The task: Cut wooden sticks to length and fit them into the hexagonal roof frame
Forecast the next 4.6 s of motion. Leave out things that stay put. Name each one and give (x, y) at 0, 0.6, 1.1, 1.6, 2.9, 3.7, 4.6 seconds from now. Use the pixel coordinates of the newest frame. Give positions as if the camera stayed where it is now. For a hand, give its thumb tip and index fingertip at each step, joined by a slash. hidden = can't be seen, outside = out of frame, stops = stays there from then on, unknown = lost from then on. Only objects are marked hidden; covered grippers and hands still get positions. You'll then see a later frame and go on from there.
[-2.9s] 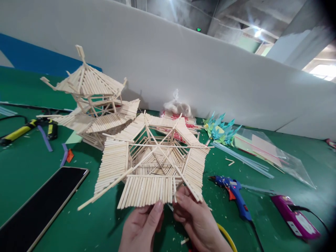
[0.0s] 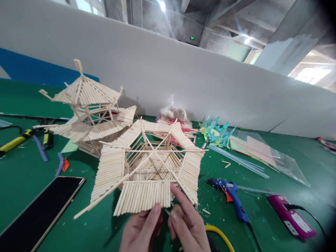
short wooden stick: hidden hidden hidden hidden outside (180, 231) (171, 198)
right hand: (175, 213)/(171, 186) (175, 214)/(174, 188) (176, 217)/(175, 189) (219, 243)/(213, 227) outside (183, 241)/outside (173, 201)/(176, 210)

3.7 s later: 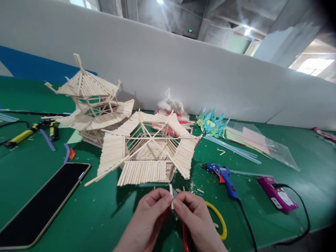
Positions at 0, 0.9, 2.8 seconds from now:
short wooden stick: (172, 197) (165, 174) (156, 204)
left hand: (173, 196)/(169, 202) (164, 180)/(163, 169) (158, 207)/(157, 213)
right hand: (173, 202)/(176, 215) (166, 175)/(170, 183) (180, 224)/(182, 239)

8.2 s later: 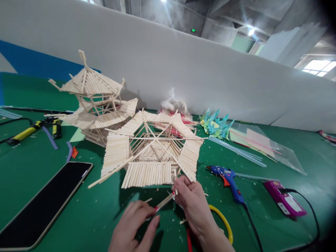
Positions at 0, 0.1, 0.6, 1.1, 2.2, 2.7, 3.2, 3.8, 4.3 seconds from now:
scissors with red and yellow handles: (206, 218) (206, 218) (206, 218) (206, 218) (206, 218) (206, 218) (206, 218) (201, 221) (226, 225)
short wooden stick: (175, 181) (175, 180) (173, 178) (172, 177) (172, 174) (175, 194) (172, 219) (163, 214) (165, 206)
chopsticks in red-printed wrapper: (160, 206) (164, 202) hidden hidden hidden (170, 199) stops
left hand: (158, 216)/(160, 219) (164, 210)/(165, 218) (177, 193)/(179, 190) (176, 189)/(176, 188) (175, 186)/(175, 184) unknown
right hand: (175, 178)/(176, 192) (175, 176)/(176, 189) (172, 174)/(174, 177) (172, 172)/(172, 168) (174, 173)/(174, 174) (174, 196)/(176, 205) (187, 217)/(190, 229) (216, 229)/(207, 219) (246, 228)/(228, 214)

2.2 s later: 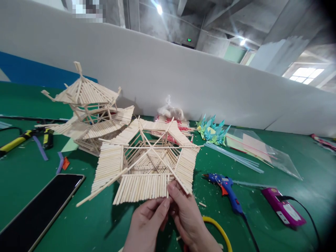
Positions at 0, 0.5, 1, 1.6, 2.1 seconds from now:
scissors with red and yellow handles: (204, 228) (204, 228) (204, 228) (199, 238) (225, 242)
short wooden stick: (168, 187) (171, 210) (167, 238) (158, 232) (160, 223)
right hand: (169, 186)/(171, 187) (170, 212)/(172, 221) (184, 234)/(188, 248) (215, 245)/(206, 234) (246, 244)/(227, 228)

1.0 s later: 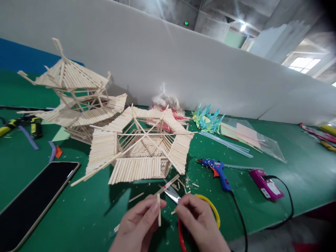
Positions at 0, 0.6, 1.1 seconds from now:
scissors with red and yellow handles: (187, 205) (190, 211) (212, 212)
short wooden stick: (159, 210) (152, 207) (154, 200)
left hand: (163, 202)/(162, 200) (155, 198)/(158, 200) (157, 191)/(159, 191)
right hand: (176, 207)/(179, 219) (204, 216)/(197, 209) (230, 213)/(215, 202)

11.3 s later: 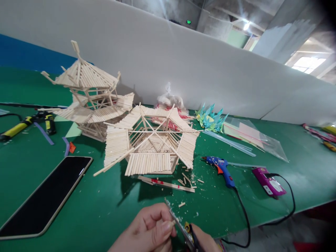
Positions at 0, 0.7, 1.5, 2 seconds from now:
scissors with red and yellow handles: hidden (192, 228) (193, 234) (189, 236)
short wooden stick: (171, 224) (171, 216) (170, 222) (174, 218)
left hand: (172, 223)/(172, 234) (168, 215)/(166, 228) (172, 223)/(175, 236) (172, 222)/(188, 231)

